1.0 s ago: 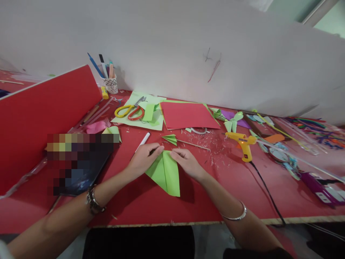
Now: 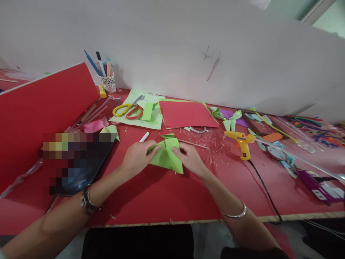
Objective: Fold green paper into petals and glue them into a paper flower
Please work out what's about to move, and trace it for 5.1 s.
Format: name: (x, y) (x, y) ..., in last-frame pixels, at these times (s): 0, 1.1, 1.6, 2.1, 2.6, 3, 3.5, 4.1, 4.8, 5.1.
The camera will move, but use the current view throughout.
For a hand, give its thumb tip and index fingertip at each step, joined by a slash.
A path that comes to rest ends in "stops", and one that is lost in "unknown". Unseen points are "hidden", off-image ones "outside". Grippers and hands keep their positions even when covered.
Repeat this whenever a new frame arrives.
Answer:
green origami paper sheet: (161, 156) (160, 149) (162, 151) (167, 156) (170, 160) (175, 169) (167, 193) (165, 176) stops
green paper strip: (175, 155) (175, 140) (188, 130) (159, 109) (149, 105) stops
left hand: (160, 146)/(150, 154) (153, 141)/(148, 148) (155, 144)/(151, 151) (164, 164)/(160, 146) (163, 165)/(162, 156) (161, 172)/(162, 173) (152, 187)/(156, 189) (151, 190)/(152, 190) (152, 177)/(145, 184) (151, 175)/(144, 182)
right hand: (172, 148)/(172, 152) (181, 141)/(190, 149) (190, 133)/(192, 141) (162, 116)/(159, 111) (161, 112)/(160, 105) (184, 146)/(167, 147) (177, 188)/(170, 188) (178, 188)/(174, 189) (176, 174)/(180, 182) (176, 171)/(180, 178)

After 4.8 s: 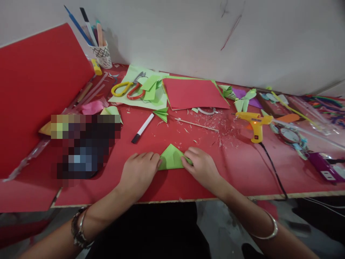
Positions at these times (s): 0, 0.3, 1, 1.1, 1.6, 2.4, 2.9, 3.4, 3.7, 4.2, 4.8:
left hand: (158, 160)/(152, 166) (157, 158)/(151, 165) (153, 166)/(162, 152) (152, 168)/(165, 152) (151, 170)/(169, 152) (151, 171)/(172, 162) (150, 172)/(170, 161) (149, 172)/(171, 161) (149, 172)/(172, 161) (150, 171)/(171, 161) (164, 166)/(175, 147)
right hand: (183, 157)/(187, 164) (182, 153)/(187, 160) (182, 153)/(185, 159) (182, 153)/(185, 159) (183, 153)/(185, 158) (183, 153)/(184, 157) (170, 173)/(163, 167) (165, 184)/(160, 172) (181, 183)/(177, 169) (201, 171)/(196, 163) (185, 156)/(180, 146)

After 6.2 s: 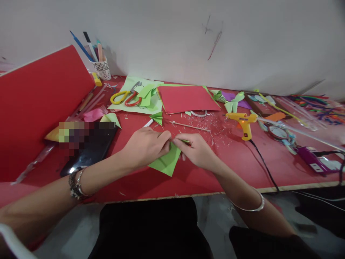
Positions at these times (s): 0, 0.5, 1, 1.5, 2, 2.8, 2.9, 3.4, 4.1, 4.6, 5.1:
green origami paper sheet: (168, 160) (179, 144) (171, 149) (166, 153) (163, 154) (159, 140) (159, 136) (156, 124) (159, 136) (158, 129) (159, 130)
left hand: (166, 140)/(162, 142) (145, 138)/(143, 141) (163, 145)/(156, 154) (160, 148)/(152, 155) (155, 148)/(146, 156) (135, 128)/(129, 134) (131, 123)/(125, 129) (153, 128)/(158, 115) (154, 132)/(139, 142) (150, 124)/(150, 130) (155, 136)/(154, 136)
right hand: (172, 141)/(178, 153) (193, 129)/(193, 141) (178, 139)/(172, 136) (180, 142)/(179, 149) (177, 145)/(174, 143) (176, 129)/(181, 137) (179, 125)/(183, 133) (172, 127)/(174, 136) (171, 129)/(169, 121) (172, 134)/(167, 132) (168, 135)/(169, 139)

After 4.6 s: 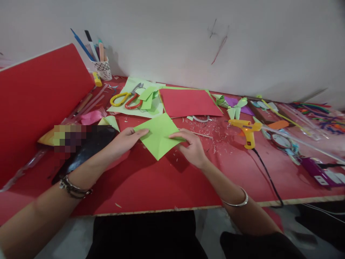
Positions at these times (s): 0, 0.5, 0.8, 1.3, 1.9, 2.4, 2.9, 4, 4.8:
green origami paper sheet: (160, 135) (160, 136) (160, 147) (162, 133) (162, 135) (161, 143) (161, 144) (165, 132) (165, 134)
left hand: (151, 130)/(151, 136) (156, 142)/(155, 142) (158, 150)/(164, 145) (157, 142)/(156, 122) (157, 143)/(157, 121) (160, 150)/(165, 129) (161, 152)/(167, 134) (157, 141)/(153, 134) (161, 145)/(159, 148)
right hand: (174, 142)/(169, 139) (170, 142)/(170, 146) (166, 150)/(165, 153) (173, 136)/(174, 129) (169, 143)/(167, 142) (162, 151)/(162, 153) (162, 150)/(163, 154) (169, 143)/(167, 144) (167, 145)/(165, 146)

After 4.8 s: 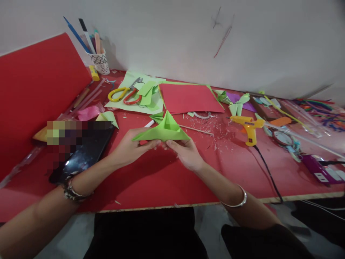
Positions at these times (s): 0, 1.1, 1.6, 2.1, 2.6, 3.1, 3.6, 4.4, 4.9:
green origami paper sheet: (165, 130) (160, 142) (163, 145) (162, 146) (165, 141) (162, 147) (164, 150) (163, 151) (160, 147)
left hand: (161, 142)/(159, 145) (158, 147)/(158, 152) (162, 147)/(161, 148) (161, 144)/(163, 143) (163, 141)/(160, 145) (163, 144)/(161, 133) (164, 145)/(158, 147) (160, 137)/(158, 143) (156, 134)/(156, 132)
right hand: (167, 142)/(165, 143) (160, 150)/(156, 148) (163, 145)/(165, 150) (164, 146)/(166, 145) (165, 142)/(164, 138) (165, 143)/(163, 145) (166, 143)/(167, 139) (166, 141)/(164, 146) (165, 142)/(163, 148)

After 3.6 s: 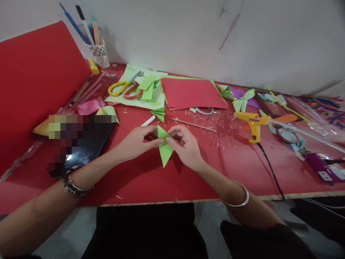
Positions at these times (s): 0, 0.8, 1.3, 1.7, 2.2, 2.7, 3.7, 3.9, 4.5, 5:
green origami paper sheet: (165, 146) (165, 147) (161, 143) (164, 139) (165, 140) (161, 149) (159, 155) (160, 154) (167, 147) (157, 149)
left hand: (165, 140)/(159, 142) (161, 133)/(160, 138) (157, 129)/(157, 128) (157, 129)/(155, 132) (160, 143)/(161, 143) (162, 140)/(157, 147) (164, 140)/(157, 147) (165, 139)/(159, 146) (164, 138)/(164, 142) (161, 145)/(159, 145)
right hand: (167, 139)/(168, 135) (168, 137)/(165, 142) (166, 138)/(164, 143) (171, 134)/(171, 129) (171, 136)/(170, 138) (167, 141)/(165, 144) (166, 142)/(165, 146) (166, 141)/(167, 146) (169, 137)/(168, 144) (167, 147)/(161, 145)

